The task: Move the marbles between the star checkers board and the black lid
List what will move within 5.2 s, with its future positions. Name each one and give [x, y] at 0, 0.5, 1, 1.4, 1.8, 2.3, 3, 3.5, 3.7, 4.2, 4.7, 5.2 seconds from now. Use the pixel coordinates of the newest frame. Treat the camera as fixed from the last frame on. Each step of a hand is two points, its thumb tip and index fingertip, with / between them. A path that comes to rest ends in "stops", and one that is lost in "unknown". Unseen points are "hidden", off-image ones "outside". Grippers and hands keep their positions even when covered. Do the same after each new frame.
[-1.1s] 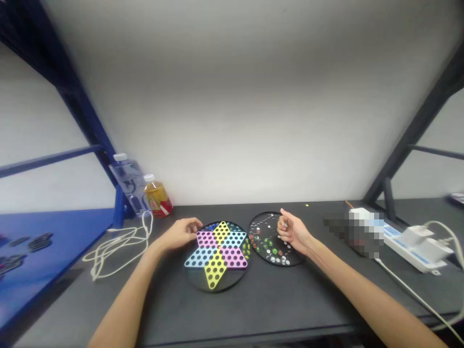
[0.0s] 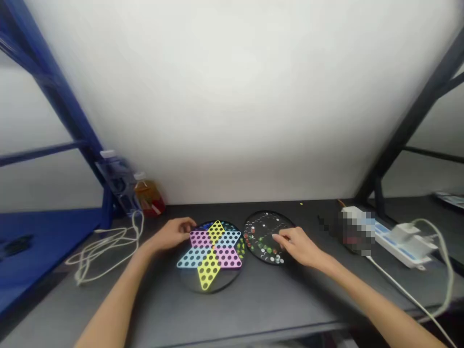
handful of white marbles: [280, 242] [278, 254] [276, 235] [267, 238] [255, 243] [242, 248] [242, 258] [243, 266] stops
right hand: [274, 234]/[285, 247] [273, 254]/[281, 258] [275, 224]/[274, 235] [249, 217]/[255, 232] [231, 234]/[239, 250] [232, 241]/[233, 249] [241, 232]/[238, 240] [272, 247]/[267, 242] [269, 248]/[266, 244] [267, 223]/[267, 226] [263, 227]/[262, 231] [252, 237]/[250, 235]

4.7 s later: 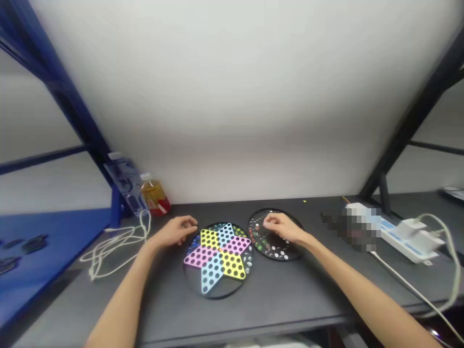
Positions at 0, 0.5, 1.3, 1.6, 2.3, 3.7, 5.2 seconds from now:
handful of white marbles: [248, 262] [248, 262] [248, 262] [248, 262] [248, 262] [248, 262] [239, 238]
handful of red marbles: [254, 232] [254, 232] [258, 231] [262, 238] [257, 235] [256, 239] [255, 235]
left hand: [198, 228]/[197, 226] [199, 228]/[197, 227] [199, 228]/[197, 227] [199, 228]/[197, 227] [198, 228]/[197, 227] [203, 225]/[201, 226] [211, 228]/[211, 231]
right hand: [267, 224]/[266, 228] [257, 235]/[254, 232] [260, 227]/[269, 233] [263, 241]/[264, 241] [256, 234]/[266, 241] [256, 242]/[256, 241] [255, 237]/[255, 235]

